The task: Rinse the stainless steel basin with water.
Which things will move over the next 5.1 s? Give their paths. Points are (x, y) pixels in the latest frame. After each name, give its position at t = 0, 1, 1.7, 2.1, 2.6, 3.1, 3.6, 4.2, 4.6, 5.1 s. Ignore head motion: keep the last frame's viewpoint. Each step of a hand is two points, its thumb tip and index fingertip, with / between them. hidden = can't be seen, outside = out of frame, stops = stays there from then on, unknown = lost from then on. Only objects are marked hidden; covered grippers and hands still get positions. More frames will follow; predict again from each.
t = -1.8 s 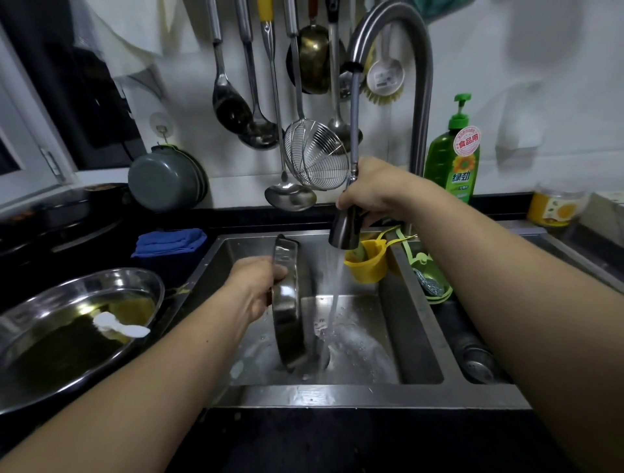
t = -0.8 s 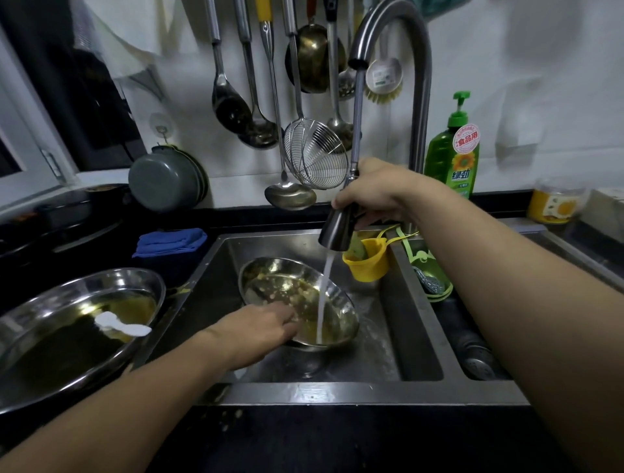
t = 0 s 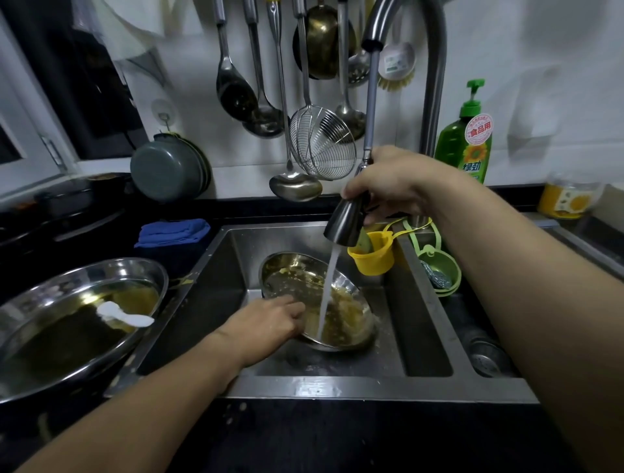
round stainless steel basin: (317, 301) (317, 311) (312, 309) (303, 291) (273, 254) (275, 279) (309, 289) (332, 319) (328, 302) (310, 309)
pull-out faucet spray head: (349, 215) (319, 203) (349, 200) (367, 212) (370, 215) (338, 213) (329, 211) (363, 217) (368, 215) (346, 210)
left hand: (284, 336)/(294, 335) (285, 340)/(294, 344) (281, 339)/(287, 340) (275, 333)/(279, 334) (248, 310)/(250, 310) (241, 335)/(252, 333) (272, 338)/(287, 336) (307, 317)/(313, 323) (295, 299)/(291, 308) (264, 310)/(259, 297)
right hand: (346, 194)/(356, 180) (316, 185)/(330, 165) (345, 178)/(357, 156) (357, 195)/(368, 173) (364, 196)/(370, 179) (337, 191)/(346, 183) (330, 190)/(338, 179) (361, 195)/(367, 180) (364, 196)/(368, 179) (345, 190)/(351, 172)

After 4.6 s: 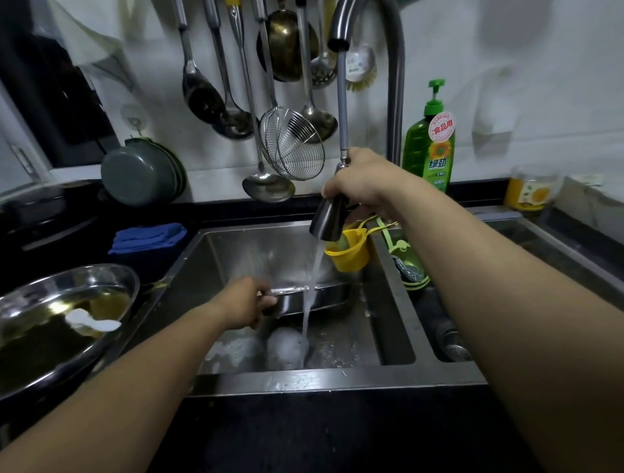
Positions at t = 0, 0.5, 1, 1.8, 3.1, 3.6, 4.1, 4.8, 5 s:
round stainless steel basin: (302, 299) (287, 308) (288, 307) (276, 277) (292, 298) (291, 303) (288, 296) (278, 301) (270, 303)
pull-out faucet spray head: (331, 212) (312, 208) (299, 205) (326, 202) (265, 194) (278, 195) (269, 201) (321, 197) (296, 197)
left hand: (269, 298)/(265, 307) (240, 310)/(235, 298) (254, 294)/(253, 292) (234, 263)/(237, 265) (237, 288)/(235, 283) (238, 289)/(234, 288) (240, 271)/(229, 275) (224, 283)/(215, 277) (235, 268)/(235, 272)
right hand: (326, 193)/(329, 176) (310, 188)/(314, 170) (294, 186)/(300, 171) (318, 183)/(324, 169) (264, 177)/(275, 164) (274, 173)/(286, 159) (268, 179)/(277, 167) (314, 180)/(322, 167) (289, 180)/(300, 167)

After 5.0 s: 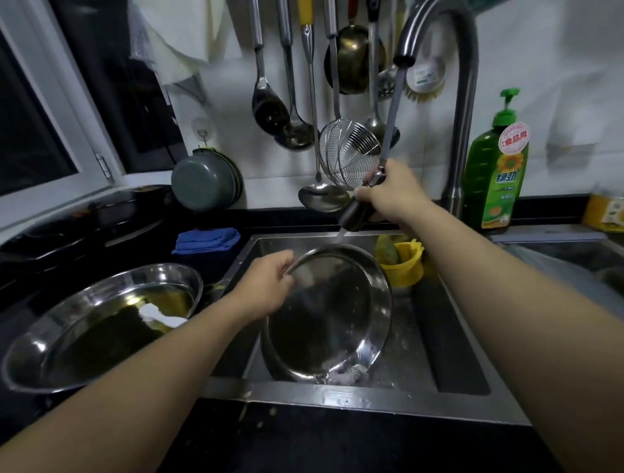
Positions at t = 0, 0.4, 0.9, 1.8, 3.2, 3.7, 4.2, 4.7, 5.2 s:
round stainless steel basin: (327, 314) (298, 285) (303, 314) (325, 317) (307, 302) (324, 305) (309, 311) (289, 304) (304, 307)
pull-out faucet spray head: (359, 209) (404, 216) (347, 220) (344, 211) (359, 218) (357, 220) (380, 202) (376, 124) (376, 124)
left hand: (293, 276)/(294, 280) (276, 232)/(288, 225) (292, 252)/(308, 235) (322, 269)/(345, 257) (296, 243)/(314, 226) (304, 244)/(308, 232) (290, 246)/(292, 242) (263, 228)/(276, 236) (285, 232)/(291, 236)
right hand: (352, 192)/(365, 179) (394, 201)/(401, 187) (347, 197)/(358, 185) (340, 192)/(355, 179) (359, 197)/(370, 183) (354, 199)/(365, 185) (382, 235)/(375, 212) (349, 266)/(351, 269) (378, 243)/(382, 243)

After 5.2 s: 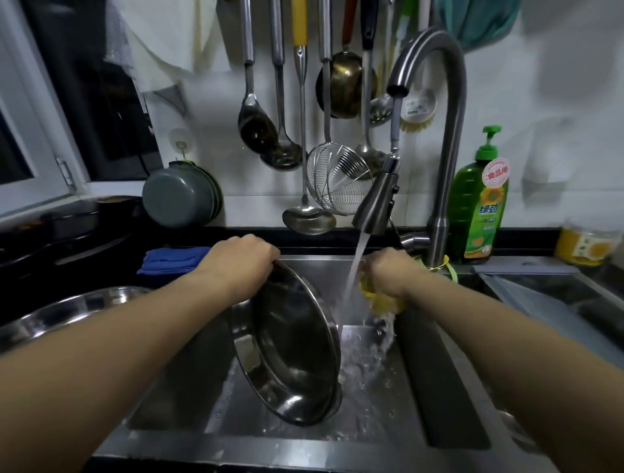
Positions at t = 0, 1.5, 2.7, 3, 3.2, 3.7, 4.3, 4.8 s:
round stainless steel basin: (286, 341) outside (578, 337) (578, 337) (578, 337) (566, 315) (287, 322) (326, 327)
thin metal faucet lever: (396, 234) (396, 234) (396, 234) (396, 234) (396, 234) (396, 234) (402, 215) (390, 225)
left hand: (268, 257)/(273, 262) (543, 243)/(541, 259) (292, 367)/(298, 372) (310, 377)/(324, 366) (450, 353)/(468, 363) (475, 296)/(489, 290) (246, 305)/(248, 293) (307, 318)/(307, 301)
right hand: (364, 271)/(368, 271) outside (428, 306)/(425, 307) (430, 345)/(398, 322) outside/(607, 314) outside (381, 248)/(390, 242) (384, 253)/(395, 215)

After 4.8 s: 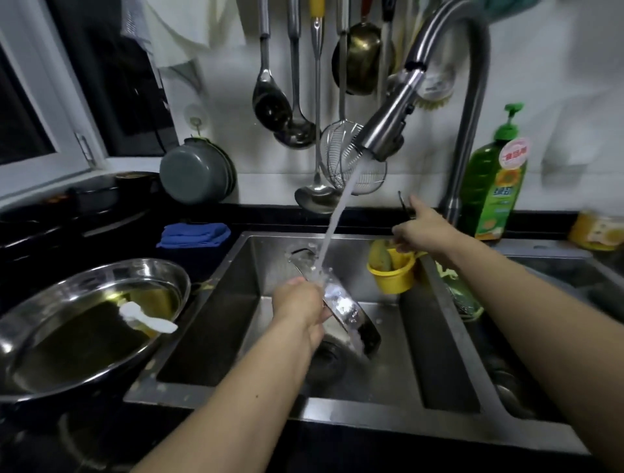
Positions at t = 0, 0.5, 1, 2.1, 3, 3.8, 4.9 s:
round stainless steel basin: (336, 302) (311, 305) (291, 326) (451, 266) (556, 315) stops
pull-out faucet spray head: (387, 124) (387, 124) (387, 124) (387, 124) (387, 124) (387, 124) (407, 147)
left hand: (319, 294)/(319, 278) (288, 293)/(287, 278) (274, 270)/(282, 262) (377, 250)/(405, 252) (433, 320)/(433, 317) (317, 357)/(323, 369) (420, 148)/(400, 159)
right hand: (396, 234)/(410, 196) (397, 275)/(392, 245) (398, 233)/(400, 216) outside outside (443, 348)/(416, 335) (363, 271)/(345, 275)

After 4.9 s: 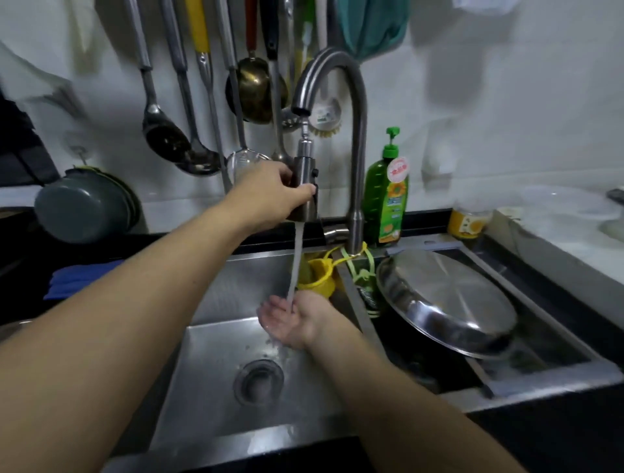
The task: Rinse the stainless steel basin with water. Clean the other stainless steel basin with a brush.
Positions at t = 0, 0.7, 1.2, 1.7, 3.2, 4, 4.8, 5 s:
stainless steel basin with oily residue: (12, 330) (12, 330) (12, 330) (12, 330) outside outside outside outside
small white brush: hidden hidden hidden hidden (111, 350) (126, 400) (105, 372) (31, 459)
pull-out faucet spray head: (303, 185) (327, 218) (287, 208) (273, 187) (300, 165) stops
thin metal faucet lever: (322, 228) (322, 228) (322, 228) (328, 206) (322, 219) stops
left hand: (316, 184)/(301, 193) (341, 224)/(330, 222) (295, 226)/(284, 224) (278, 200)/(270, 194) outside outside outside outside
right hand: (286, 294)/(267, 302) (409, 292)/(408, 312) (355, 252)/(345, 243) (320, 235)/(323, 218) (147, 363)/(127, 369) (177, 398)/(156, 419) (101, 400)/(115, 405) outside

